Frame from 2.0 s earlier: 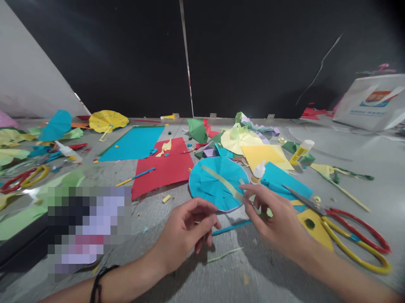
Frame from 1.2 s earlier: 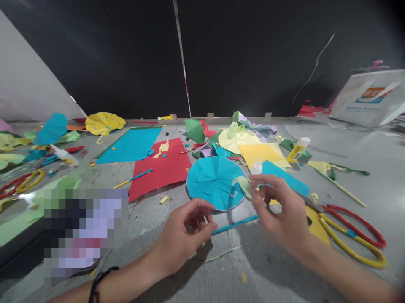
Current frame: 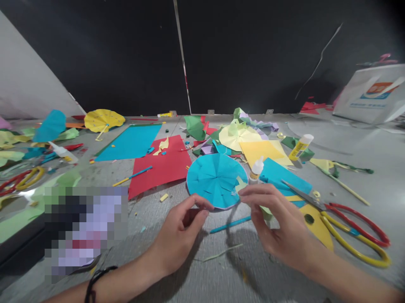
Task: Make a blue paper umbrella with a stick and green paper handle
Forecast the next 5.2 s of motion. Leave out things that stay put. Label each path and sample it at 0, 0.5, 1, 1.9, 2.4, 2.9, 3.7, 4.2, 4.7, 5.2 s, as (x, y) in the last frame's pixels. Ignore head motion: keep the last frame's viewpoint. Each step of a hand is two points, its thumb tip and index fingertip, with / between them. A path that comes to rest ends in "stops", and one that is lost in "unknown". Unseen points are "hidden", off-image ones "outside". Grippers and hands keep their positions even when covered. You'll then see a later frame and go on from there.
light green paper strip: (248, 194) (241, 191) (234, 195) (233, 195) (233, 195) (233, 194) (223, 212) (223, 251) (224, 251) (222, 255)
left hand: (211, 208)/(212, 212) (215, 210)/(211, 206) (218, 213)/(214, 211) (235, 256)/(237, 220) (229, 238)/(230, 230) (215, 207)/(217, 221) (206, 196)/(207, 211) (221, 216)/(218, 208) (220, 218)/(218, 222) (221, 220)/(218, 223)
right hand: (255, 206)/(242, 205) (246, 243)/(227, 213) (249, 232)/(232, 227) (230, 250)/(221, 255) (235, 247)/(226, 250) (236, 245)/(230, 248) (242, 195)/(232, 188) (235, 209)/(226, 207) (238, 200)/(229, 203) (241, 195)/(237, 196)

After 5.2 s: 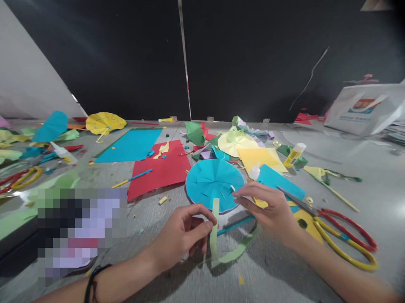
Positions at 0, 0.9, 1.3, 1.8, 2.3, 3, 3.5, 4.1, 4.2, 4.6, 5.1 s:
light green paper strip: (220, 256) (220, 257) (234, 270) (236, 272) (237, 274) (237, 274) (237, 274) (236, 270) (231, 261) (220, 257) (219, 256)
left hand: (219, 222)/(215, 226) (221, 226)/(215, 229) (229, 299)/(226, 298) outside outside outside outside outside/(229, 299) (228, 270)/(225, 267) (224, 237)/(216, 230) (223, 234)/(220, 214)
right hand: (238, 198)/(234, 199) (233, 204)/(233, 222) (234, 221)/(217, 195) (228, 218)/(225, 220) (227, 215)/(226, 218) (229, 212)/(224, 211) (231, 207)/(227, 208) (231, 207)/(228, 208) (230, 206)/(230, 208) (228, 210)/(224, 208) (229, 217)/(224, 215)

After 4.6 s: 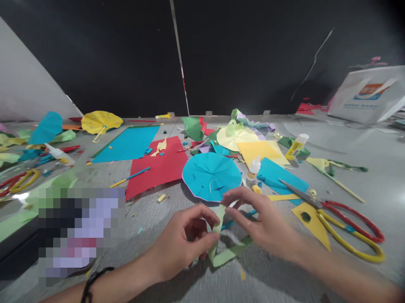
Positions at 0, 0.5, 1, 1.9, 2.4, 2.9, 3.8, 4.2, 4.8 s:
light green paper strip: (220, 254) (219, 254) (220, 259) (220, 258) (220, 258) (219, 260) (223, 268) stops
left hand: (224, 234)/(216, 227) (223, 231)/(220, 210) (221, 228)/(220, 224) (218, 232)/(222, 221) (212, 208)/(215, 217) (215, 211)/(217, 220) (222, 234)/(216, 230) (222, 237)/(214, 232) (225, 240)/(216, 227)
right hand: (228, 206)/(224, 204) (229, 213)/(224, 212) (228, 227)/(223, 223) (226, 227)/(220, 220) (231, 217)/(225, 215) (229, 223)/(223, 221) (227, 228)/(220, 224) (227, 236)/(219, 229) (227, 241)/(218, 234)

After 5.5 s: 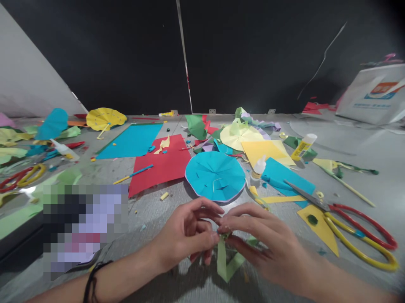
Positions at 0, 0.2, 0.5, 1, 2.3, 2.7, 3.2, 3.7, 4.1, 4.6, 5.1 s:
light green paper strip: (226, 269) (226, 269) (226, 270) (226, 270) (225, 271) (225, 270) (225, 270) (223, 262) (224, 260) stops
left hand: (226, 235)/(221, 217) (228, 237)/(221, 218) (226, 231)/(220, 216) (228, 238)/(220, 217) (228, 244)/(222, 218) (227, 243)/(222, 218) (226, 245)/(222, 218) (226, 244)/(223, 219) (227, 250)/(225, 220) (227, 247)/(225, 220) (228, 253)/(226, 223)
right hand: (231, 234)/(220, 228) (230, 235)/(220, 228) (233, 231)/(219, 224) (232, 233)/(221, 227) (231, 237)/(220, 229) (230, 238)/(218, 231) (231, 237)/(218, 232) (230, 243)/(217, 234) (229, 242)/(220, 237) (229, 246)/(217, 236) (229, 247)/(217, 237)

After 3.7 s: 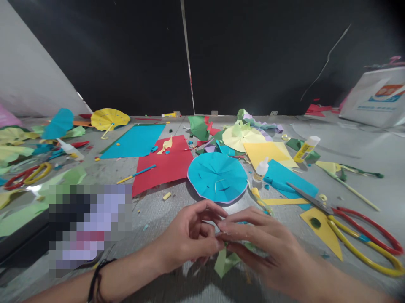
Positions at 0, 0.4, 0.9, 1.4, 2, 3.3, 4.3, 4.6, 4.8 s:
light green paper strip: (225, 263) (226, 261) (223, 259) (224, 260) (225, 261) (229, 263) (191, 280) (166, 292) (205, 268)
left hand: (229, 246)/(226, 220) (230, 251)/(228, 221) (229, 248)/(227, 221) (231, 254)/(228, 224) (229, 257)/(229, 224) (230, 261)/(231, 223) unknown
right hand: (232, 244)/(220, 235) (231, 243)/(223, 238) (232, 247)/(220, 236) (232, 248)/(220, 237) (232, 251)/(218, 239) (229, 253)/(217, 244) (251, 205)/(243, 201) (254, 207)/(245, 203) (256, 215)/(248, 202)

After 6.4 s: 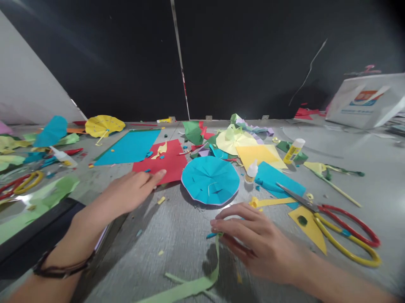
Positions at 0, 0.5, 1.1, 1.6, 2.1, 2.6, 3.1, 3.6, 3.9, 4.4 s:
light green paper strip: (201, 284) (203, 285) (204, 283) (202, 270) (202, 274) (200, 281) (197, 282) (194, 282) (194, 282) (193, 278)
right hand: (227, 236)/(212, 230) (227, 234)/(213, 228) (226, 234)/(213, 229) (229, 223)/(218, 213) (221, 233)/(213, 224) (224, 239)/(211, 232) (224, 241)/(210, 236) (221, 248)/(211, 239) (224, 246)/(210, 240) (219, 240)/(204, 231)

